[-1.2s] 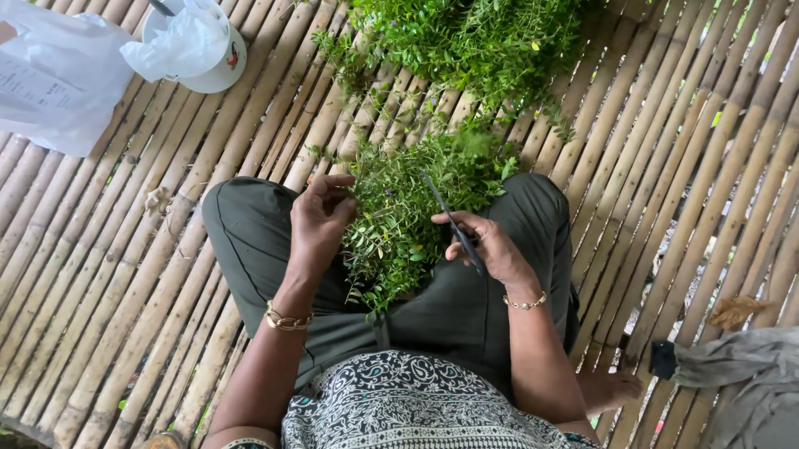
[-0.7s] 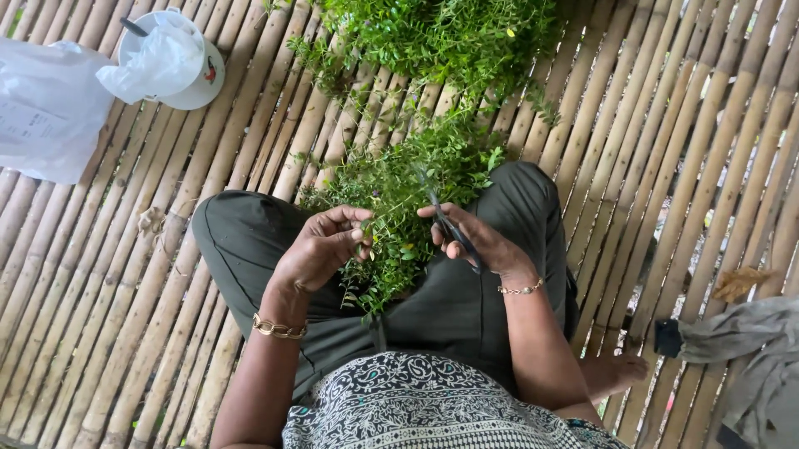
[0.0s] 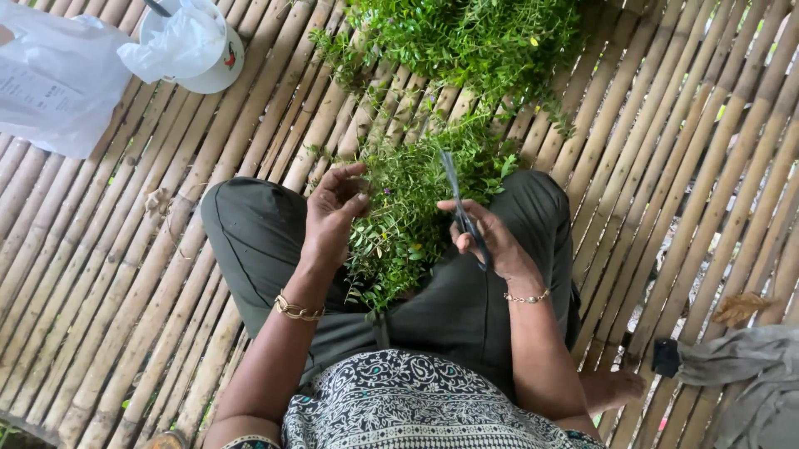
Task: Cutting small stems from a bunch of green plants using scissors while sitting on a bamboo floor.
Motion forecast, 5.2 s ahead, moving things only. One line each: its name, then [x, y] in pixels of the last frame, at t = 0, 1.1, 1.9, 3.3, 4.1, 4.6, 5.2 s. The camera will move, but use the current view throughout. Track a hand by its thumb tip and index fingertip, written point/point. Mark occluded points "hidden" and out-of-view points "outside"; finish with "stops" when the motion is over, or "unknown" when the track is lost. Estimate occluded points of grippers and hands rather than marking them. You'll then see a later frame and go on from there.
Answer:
black-handled scissors: [462, 212] [441, 220] [516, 191] [506, 186] [501, 190] [499, 185] [489, 195]
short green leafy sprig: [402, 172] [411, 155] [508, 56] hidden hidden hidden hidden
long green leafy stem: hidden hidden hidden [343, 93] [289, 59] [328, 70] [453, 124]
left hand: [367, 194]/[360, 167] [398, 191]/[394, 164] [489, 63]/[490, 51] [329, 157]/[332, 136] [274, 115]/[281, 114] [293, 113]/[291, 101] [342, 183]/[344, 185]
right hand: [449, 242]/[443, 207] [427, 246]/[433, 204] [507, 221]/[492, 177] [495, 209]/[483, 174] [489, 208]/[481, 175] [482, 206]/[477, 175] [476, 223]/[472, 185]

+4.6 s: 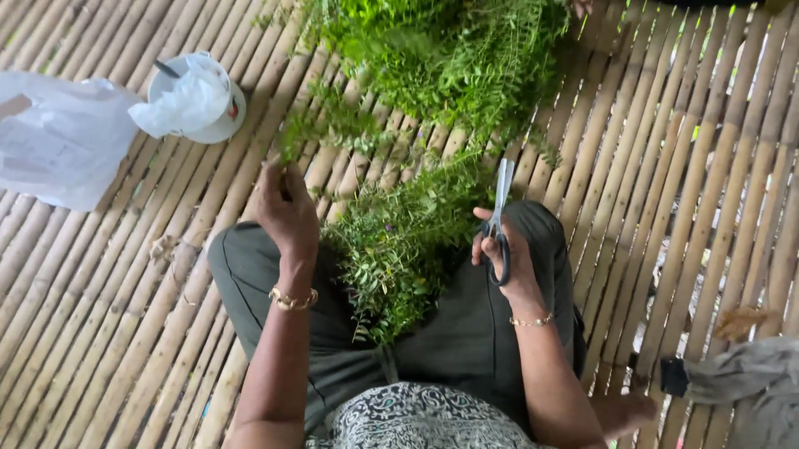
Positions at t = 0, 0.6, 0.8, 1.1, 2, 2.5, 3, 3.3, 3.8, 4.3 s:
black-handled scissors: [497, 221] [488, 230] [486, 234] [479, 237] [472, 243] [451, 252] [460, 247] [463, 246] [438, 266] [448, 257]
long green leafy stem: [331, 125] [450, 167] [426, 195] [420, 202] [388, 219] [408, 229] [415, 235] [398, 238] [399, 230] [411, 235]
left hand: [299, 165]/[297, 154] [349, 228]/[350, 230] [342, 249]/[343, 248] [334, 255]/[336, 254] [306, 262]/[310, 255] [351, 259]/[354, 254] [360, 276]/[368, 258] [345, 274]/[355, 263] [370, 264]/[379, 256] [383, 264]/[392, 255]
right hand: [483, 242]/[475, 211] [478, 258]/[470, 221] [474, 259]/[468, 221] [465, 265]/[462, 225] [460, 269]/[455, 235] [447, 284]/[438, 243] [453, 278]/[447, 242] [451, 277]/[446, 243] [439, 300]/[423, 267] [439, 287]/[432, 262]

